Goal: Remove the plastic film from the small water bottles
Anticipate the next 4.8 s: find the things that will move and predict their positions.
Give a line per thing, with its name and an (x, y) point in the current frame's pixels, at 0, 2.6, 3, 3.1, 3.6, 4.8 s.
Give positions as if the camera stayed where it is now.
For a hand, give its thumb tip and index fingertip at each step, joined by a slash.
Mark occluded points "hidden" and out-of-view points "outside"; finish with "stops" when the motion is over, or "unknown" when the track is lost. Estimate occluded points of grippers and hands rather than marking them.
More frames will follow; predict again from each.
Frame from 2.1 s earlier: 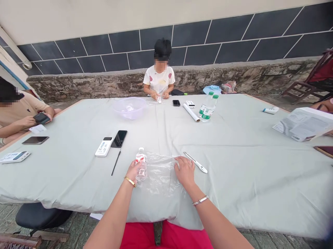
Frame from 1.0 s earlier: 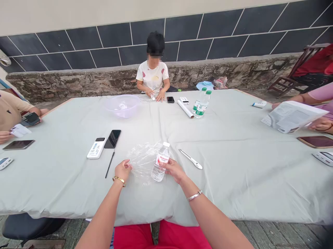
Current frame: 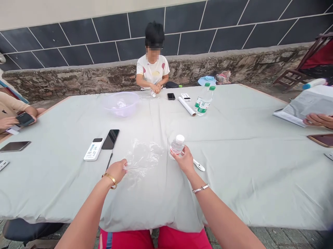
small water bottle with red label: (176, 147) hidden (167, 101) stops
clear plastic film: (143, 159) (146, 148) (136, 117) (129, 105) hidden hidden
left hand: (123, 171)/(126, 169) (146, 145)/(145, 146) (134, 114)/(132, 113) (127, 104)/(127, 104) (152, 144)/(151, 144) (156, 199)/(156, 181)

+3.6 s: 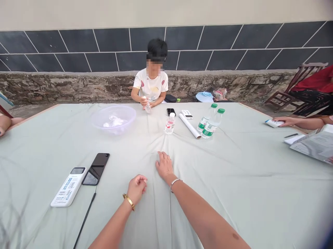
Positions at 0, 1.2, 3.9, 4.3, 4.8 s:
left hand: (147, 180)/(146, 180) outside/(152, 245) outside/(154, 237) outside/(153, 238) outside/(154, 242)
right hand: (158, 162)/(158, 153) (165, 224)/(162, 206) stops

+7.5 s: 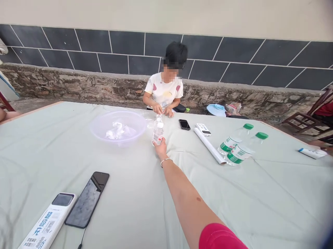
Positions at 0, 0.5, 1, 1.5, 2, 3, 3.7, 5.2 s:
small water bottle with red label: (158, 131) (166, 212) outside hidden hidden outside outside outside
clear plastic film: (157, 129) (161, 210) outside hidden hidden hidden hidden hidden
right hand: (153, 142)/(159, 137) (159, 212)/(162, 194) outside outside outside unknown

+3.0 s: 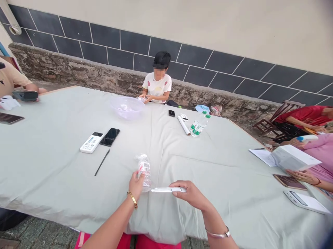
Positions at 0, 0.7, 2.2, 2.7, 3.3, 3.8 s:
small water bottle with red label: (144, 174) (148, 174) (147, 178) (145, 174) (137, 167) (132, 174)
clear plastic film: (144, 172) (148, 172) (149, 178) (153, 187) (149, 187) (152, 181)
white utility knife: (169, 190) (184, 171) stops
left hand: (144, 170)/(142, 171) (147, 181)/(144, 172) (147, 172)/(141, 171) (147, 174)/(140, 171) (139, 169)/(133, 160) (131, 169)/(127, 163)
right hand: (172, 188)/(169, 185) (152, 163)/(154, 164) (153, 188)/(152, 187) (168, 185)/(167, 185) (152, 189)/(151, 177) (166, 167)/(164, 165)

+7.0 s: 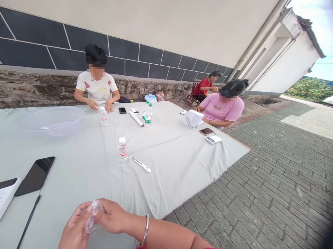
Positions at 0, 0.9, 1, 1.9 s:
clear plastic film: (93, 215) (91, 192) (84, 187) (64, 118)
left hand: (92, 204)/(92, 203) (90, 189)/(85, 187) (86, 183)/(83, 183) (65, 116)/(63, 118)
right hand: (88, 216)/(89, 215) (109, 186)/(105, 188) (118, 175)/(116, 174) (123, 156)/(127, 155)

